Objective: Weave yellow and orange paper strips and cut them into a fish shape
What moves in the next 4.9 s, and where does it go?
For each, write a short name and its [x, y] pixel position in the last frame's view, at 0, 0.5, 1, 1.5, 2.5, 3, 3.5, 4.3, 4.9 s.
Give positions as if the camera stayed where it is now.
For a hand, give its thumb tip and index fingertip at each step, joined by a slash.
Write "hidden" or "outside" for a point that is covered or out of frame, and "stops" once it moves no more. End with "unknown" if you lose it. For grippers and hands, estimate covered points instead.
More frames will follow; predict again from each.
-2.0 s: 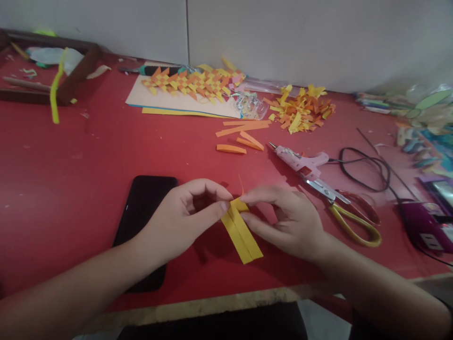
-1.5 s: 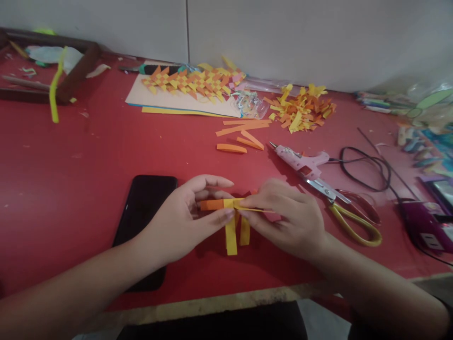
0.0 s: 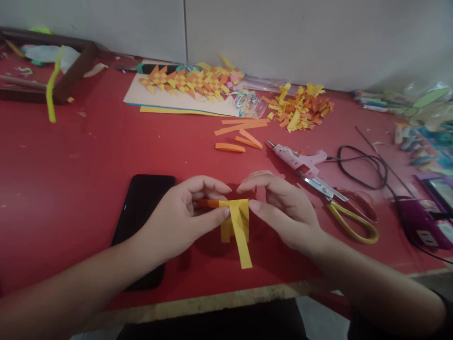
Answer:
left hand: [232, 208]/[227, 193] [229, 212]/[232, 208] [233, 211]/[213, 165] [230, 215]/[220, 172] [237, 220]/[228, 181] [236, 218]/[228, 183] [232, 214]/[225, 179] [234, 216]/[220, 175] [235, 221]/[230, 170]
right hand: [250, 202]/[241, 191] [242, 208]/[240, 199] [243, 209]/[244, 206] [236, 218]/[240, 218] [241, 210]/[241, 212] [239, 209]/[240, 209] [236, 210]/[238, 212] [237, 210]/[236, 214] [237, 213]/[236, 217]

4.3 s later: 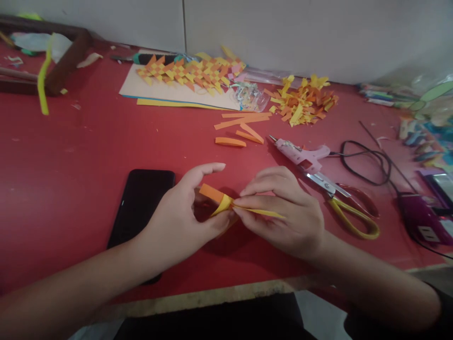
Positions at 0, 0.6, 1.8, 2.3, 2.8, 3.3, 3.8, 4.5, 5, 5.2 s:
yellow and orange woven paper strips: [230, 204] [233, 211] [232, 214] [235, 214] [236, 213] [232, 210] [234, 219] [236, 224] stops
left hand: [234, 212]/[221, 170] [236, 217]/[230, 165] [227, 217]/[233, 173] [230, 217]/[230, 173] [233, 216]/[232, 171] [230, 212]/[224, 170] [239, 223]/[230, 177] [239, 226]/[235, 182] [243, 232]/[237, 181] [242, 233]/[237, 181]
right hand: [238, 206]/[237, 209] [238, 208]/[236, 212] [238, 212]/[239, 220] [240, 212]/[240, 220] [241, 212]/[240, 218] [238, 207]/[237, 214] [243, 216]/[241, 221] [239, 221]/[242, 225] [240, 221]/[247, 224] [240, 221]/[248, 225]

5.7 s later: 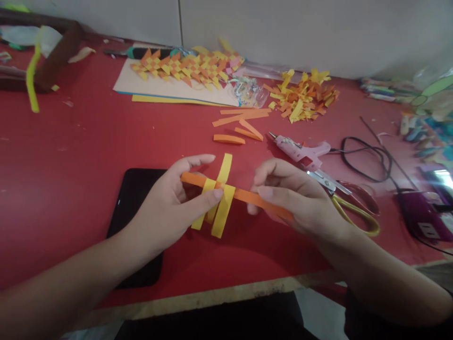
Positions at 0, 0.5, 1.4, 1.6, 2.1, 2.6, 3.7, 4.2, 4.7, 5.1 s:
yellow and orange woven paper strips: [222, 192] [225, 192] [228, 194] [228, 194] [228, 200] [230, 194] [232, 200] [236, 199] stops
left hand: [224, 189]/[212, 160] [228, 190]/[217, 168] [221, 183]/[216, 166] [221, 184]/[217, 169] [228, 191]/[222, 178] [205, 179]/[220, 175] [228, 199]/[221, 183] [217, 201]/[222, 201] [218, 205]/[224, 209] [225, 207]/[227, 208]
right hand: [258, 190]/[256, 189] [247, 206]/[240, 192] [256, 200]/[243, 192] [256, 196]/[244, 196] [243, 200]/[241, 197] [242, 193]/[245, 189] [242, 204]/[243, 204] [253, 206]/[252, 212] stops

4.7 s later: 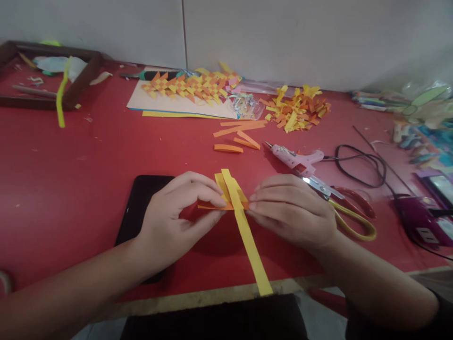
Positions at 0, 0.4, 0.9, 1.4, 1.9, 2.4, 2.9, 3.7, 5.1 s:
yellow and orange woven paper strips: [235, 202] [235, 204] [233, 200] [234, 201] [235, 199] [232, 208] [234, 212] stops
left hand: [217, 207]/[222, 210] [224, 209]/[225, 210] [224, 203]/[226, 208] [226, 204]/[227, 204] [222, 202]/[219, 194] [223, 206]/[223, 205] [230, 211]/[231, 216] [223, 210]/[230, 209] [228, 210]/[227, 201]
right hand: [250, 208]/[250, 213] [249, 211]/[249, 211] [253, 199]/[245, 196] [246, 201]/[239, 194] [251, 194]/[252, 193] [239, 210]/[247, 207] [243, 218]/[248, 220] [238, 213]/[245, 213] [235, 214]/[237, 204]

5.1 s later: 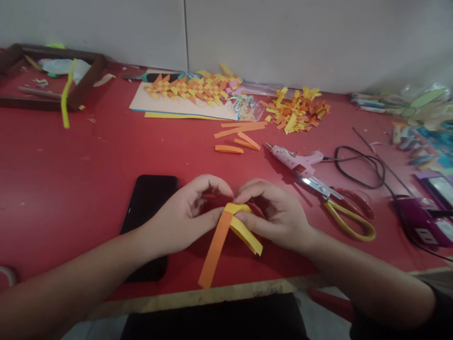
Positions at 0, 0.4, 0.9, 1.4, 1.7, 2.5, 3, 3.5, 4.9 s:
yellow and orange woven paper strips: [233, 213] [232, 199] [239, 193] [230, 200] [229, 201] [227, 196] [229, 201] stops
left hand: [229, 209]/[228, 200] [224, 185]/[225, 184] [236, 209]/[226, 174] [224, 192]/[217, 186] [224, 195]/[217, 187] [225, 195]/[215, 184] [229, 202]/[218, 187] [231, 206]/[225, 194] [226, 197]/[223, 188]
right hand: [235, 214]/[237, 204] [238, 200]/[241, 202] [248, 195]/[240, 206] [251, 196]/[232, 191] [238, 203]/[235, 193] [250, 188]/[242, 190] [235, 205]/[237, 206] [237, 202]/[239, 209] [237, 200]/[238, 197]

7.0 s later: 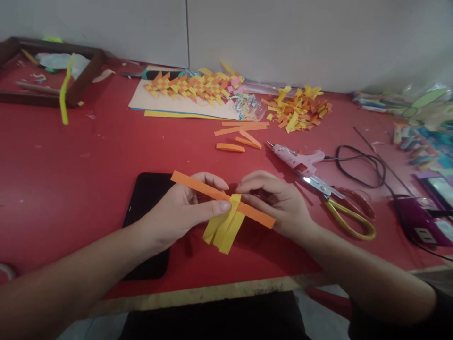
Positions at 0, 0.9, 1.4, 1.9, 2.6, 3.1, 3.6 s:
yellow and orange woven paper strips: [231, 208] [233, 201] [231, 203] [235, 205] [219, 185] [216, 180] [218, 179]
pink hot glue gun: [296, 160] [296, 160] [296, 160] [296, 160] [296, 160] [303, 200] [285, 201]
left hand: [232, 203]/[224, 192] [232, 201]/[230, 192] [234, 207]/[230, 195] [232, 207]/[232, 209] [215, 180]/[219, 188] [209, 178]/[211, 184] [209, 177]/[214, 182]
right hand: [241, 198]/[237, 196] [243, 198]/[237, 196] [245, 194]/[242, 206] [248, 192]/[243, 205] [312, 160]/[293, 156] [285, 192]/[278, 182] [277, 198]/[271, 189]

